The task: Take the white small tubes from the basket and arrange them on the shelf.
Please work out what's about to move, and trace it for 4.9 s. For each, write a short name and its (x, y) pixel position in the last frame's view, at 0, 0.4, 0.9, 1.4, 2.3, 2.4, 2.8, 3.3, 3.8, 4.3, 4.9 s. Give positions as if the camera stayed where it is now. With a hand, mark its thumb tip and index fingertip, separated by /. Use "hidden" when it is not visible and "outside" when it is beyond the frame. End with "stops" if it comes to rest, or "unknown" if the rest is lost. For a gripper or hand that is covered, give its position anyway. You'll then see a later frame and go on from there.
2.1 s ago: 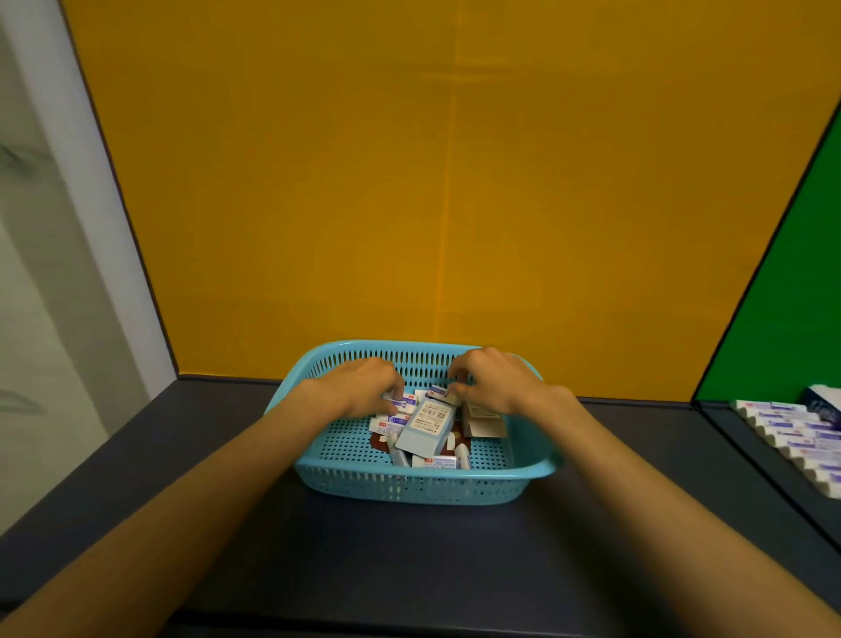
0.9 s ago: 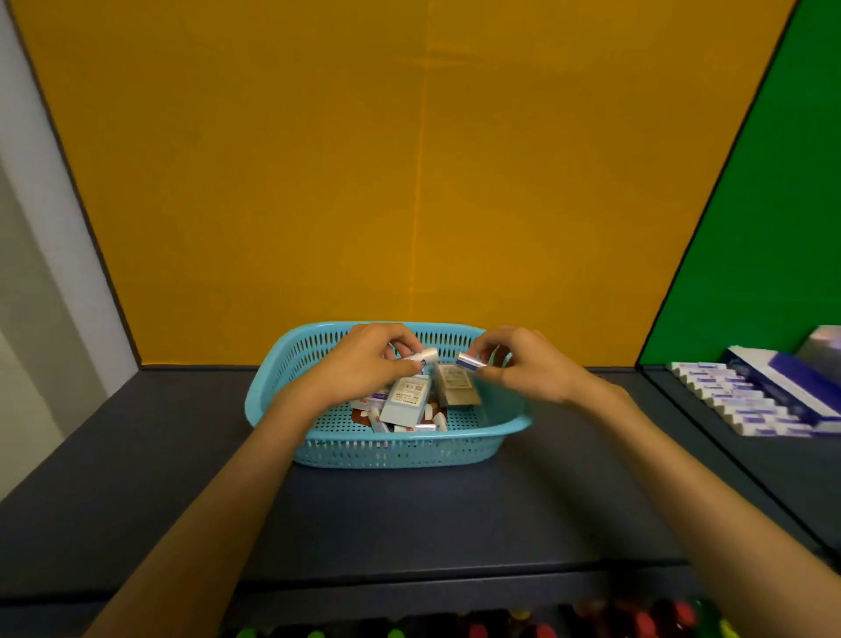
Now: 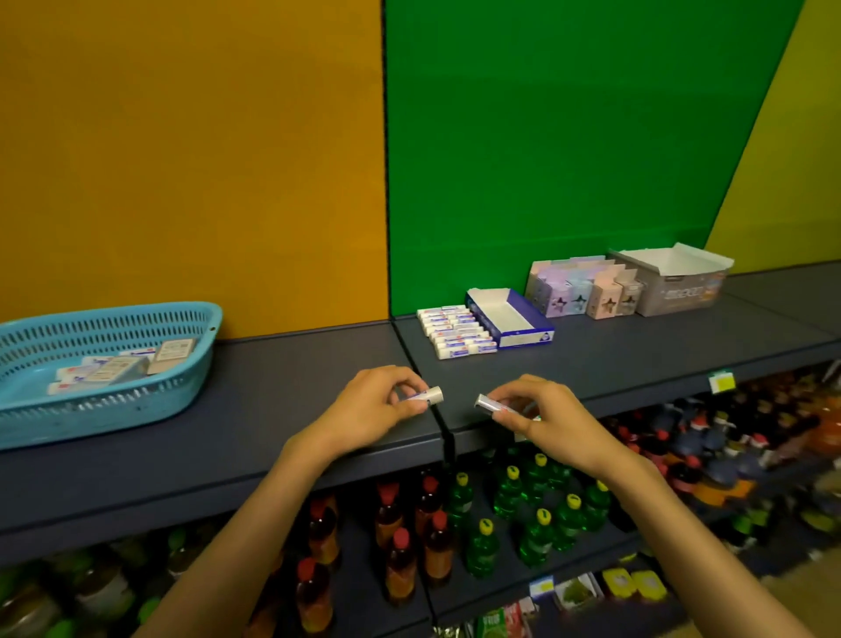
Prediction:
small white tube: (426, 396) (451, 380) (456, 367) (458, 359) stops
small white tube: (493, 405) (522, 391) (491, 361) (481, 355) stops
left hand: (426, 404)/(428, 396) (457, 378)/(458, 372) (460, 358)/(458, 352) (460, 355)/(453, 346) (381, 379)/(364, 361) (350, 388)/(330, 366) (152, 447)/(130, 412) outside outside (53, 309)/(63, 293) (84, 362)/(91, 351)
right hand: (495, 416)/(485, 404) (524, 392)/(512, 387) (496, 359)/(491, 356) (487, 357)/(485, 349) (418, 369)/(408, 363) (392, 379)/(381, 372) (234, 414)/(225, 403) (112, 389)/(110, 376) (90, 322)/(90, 311) (114, 308)/(116, 302) (137, 338)/(133, 337)

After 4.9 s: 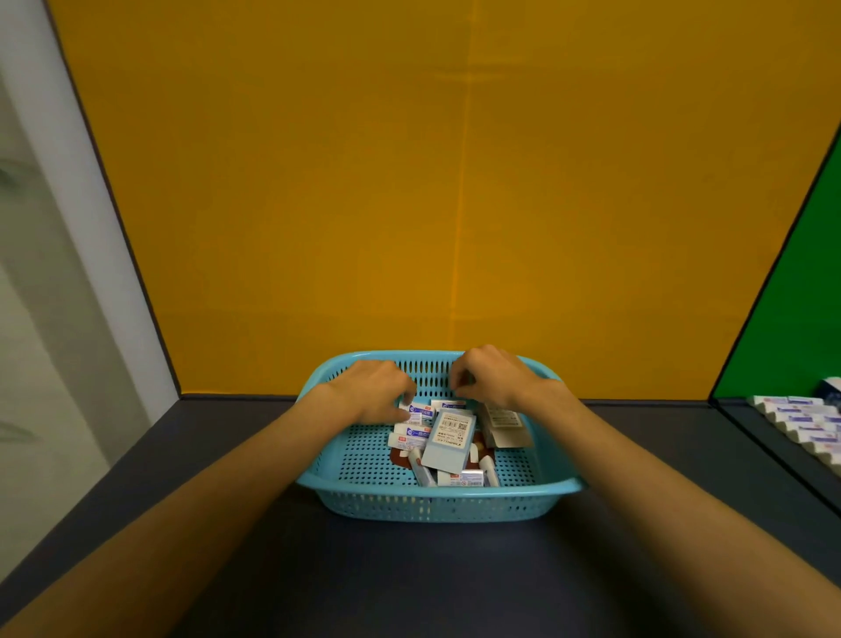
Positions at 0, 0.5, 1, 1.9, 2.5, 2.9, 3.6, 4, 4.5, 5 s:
small white tube: (417, 414) (411, 408) (390, 372) (583, 464) outside outside outside outside outside outside
small white tube: (449, 404) (444, 405) (446, 407) (650, 451) outside outside outside outside outside outside
left hand: (412, 411)/(410, 396) (402, 412)/(399, 400) (397, 376)/(397, 363) (581, 464)/(585, 452) outside outside outside outside outside outside
right hand: (459, 391)/(454, 389) (459, 409)/(452, 405) (458, 410)/(456, 407) (659, 459)/(642, 444) outside outside outside outside outside outside

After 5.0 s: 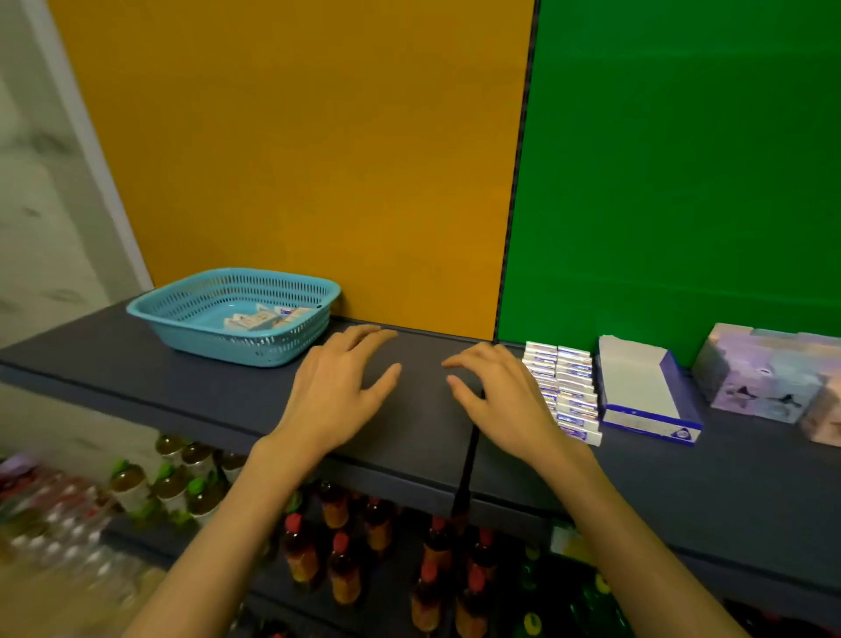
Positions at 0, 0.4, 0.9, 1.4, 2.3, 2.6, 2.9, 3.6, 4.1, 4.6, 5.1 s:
small white tube: (261, 309) (261, 309) (261, 309) (261, 309) (261, 309) (265, 312) (255, 285) (208, 265) (208, 261) (254, 303) (354, 410)
small white tube: (285, 311) (285, 311) (285, 311) (285, 311) (285, 311) (285, 311) (285, 311) (278, 304) (254, 277) (307, 335) (447, 501)
left hand: (397, 362)/(393, 329) (259, 375)/(259, 334) (134, 335)/(148, 304) (184, 282)/(194, 258) (262, 308)/(275, 299) (265, 318)/(272, 310) (258, 291)/(260, 286) (215, 270)/(225, 263) (219, 267)/(225, 259) (264, 313)/(273, 304) (366, 423)/(372, 416)
right hand: (450, 375)/(444, 363) (310, 366)/(309, 347) (219, 339)/(229, 323) (245, 294)/(252, 283) (278, 288)/(282, 280) (279, 298)/(283, 289) (281, 302)/(285, 295) (281, 308)/(283, 302) (256, 282)/(259, 275) (304, 345)/(312, 331) (445, 511)/(447, 494)

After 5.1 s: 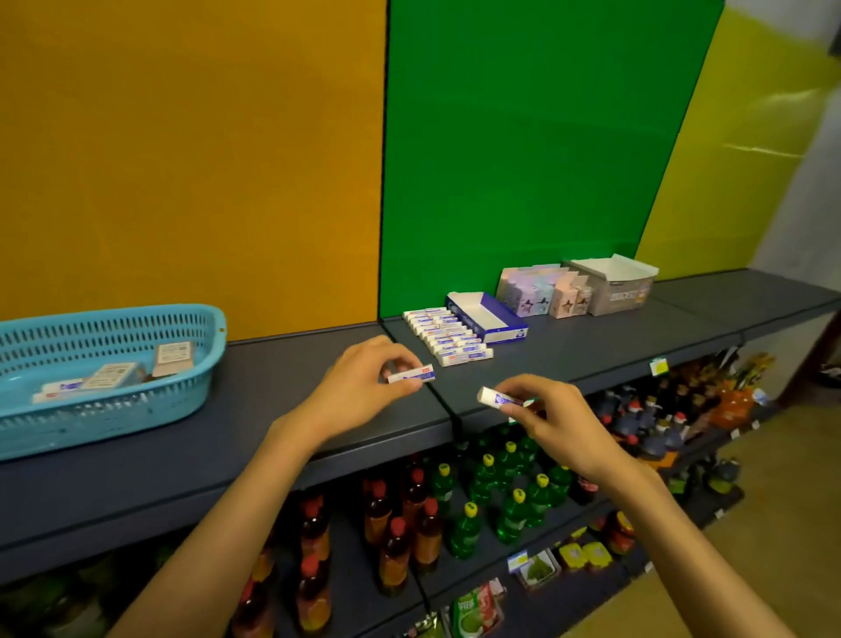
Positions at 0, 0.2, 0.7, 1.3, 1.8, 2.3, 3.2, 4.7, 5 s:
small white tube: (411, 375) (450, 372) (433, 328) (422, 300) (421, 308) stops
small white tube: (498, 400) (530, 400) (501, 344) (444, 299) (435, 308) stops
left hand: (420, 382)/(423, 374) (457, 375)/(456, 369) (436, 330)/(429, 324) (421, 301)/(413, 298) (416, 308)/(412, 304) (425, 296)/(415, 290) (301, 341)/(274, 324) (46, 370)/(60, 355) (73, 382)/(87, 369)
right hand: (500, 407)/(494, 397) (534, 408)/(526, 400) (507, 348)/(498, 342) (455, 299)/(446, 295) (445, 304)/(437, 303) (434, 294)/(427, 289) (326, 324)/(308, 311) (116, 329)/(114, 322) (122, 331)/(122, 325)

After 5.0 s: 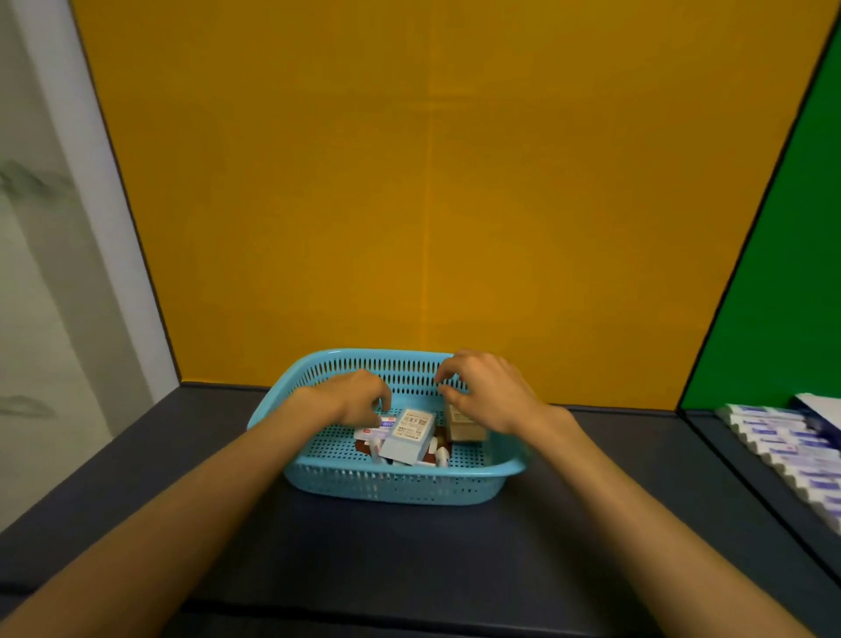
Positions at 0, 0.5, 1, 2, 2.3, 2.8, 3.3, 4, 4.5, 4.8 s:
small white tube: (384, 421) (374, 376) (312, 364) (434, 371) (645, 443) outside outside (802, 411) (799, 412) (822, 409)
small white tube: (372, 434) (372, 434) (368, 432) (500, 401) (714, 463) outside outside (808, 414) (821, 416) outside
left hand: (381, 419)/(388, 406) (379, 381)/(374, 373) (329, 373)/(332, 357) (456, 381)/(458, 361) (648, 448)/(650, 431) outside outside/(833, 447) (775, 417)/(767, 399) (771, 417)/(766, 406) (787, 407)/(770, 395)
right hand: (437, 387)/(434, 377) (406, 400)/(402, 401) (373, 427)/(375, 423) (496, 413)/(494, 397) (710, 479)/(702, 457) outside outside (798, 415)/(790, 417) (796, 421)/(785, 414) (809, 410)/(792, 402)

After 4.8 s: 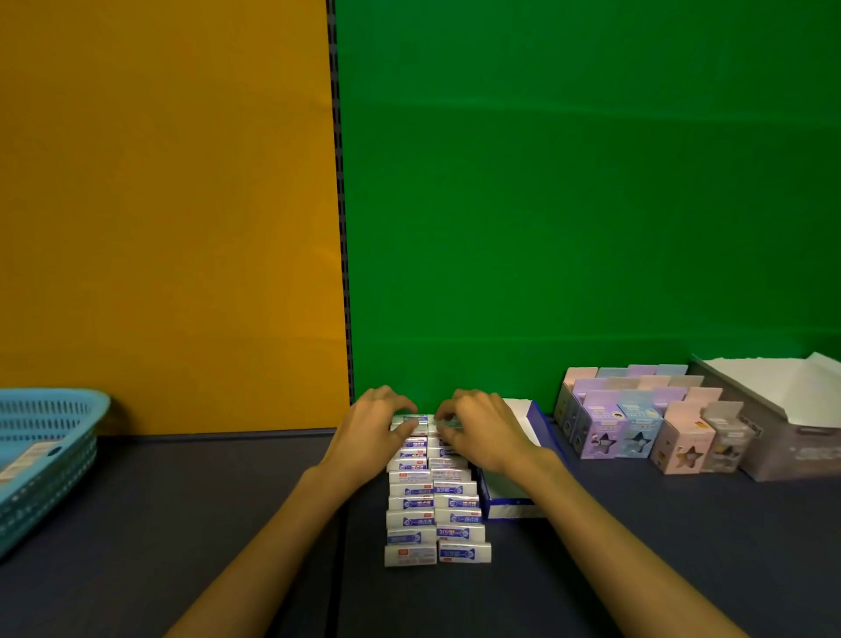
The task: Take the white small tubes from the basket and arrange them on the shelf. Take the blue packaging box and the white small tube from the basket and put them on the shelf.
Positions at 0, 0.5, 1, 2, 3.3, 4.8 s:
left hand: (419, 418)/(416, 405) (322, 432)/(321, 408) (6, 559)/(13, 505) outside outside outside
right hand: (436, 419)/(434, 411) (345, 431)/(337, 422) (85, 512)/(86, 486) outside outside outside

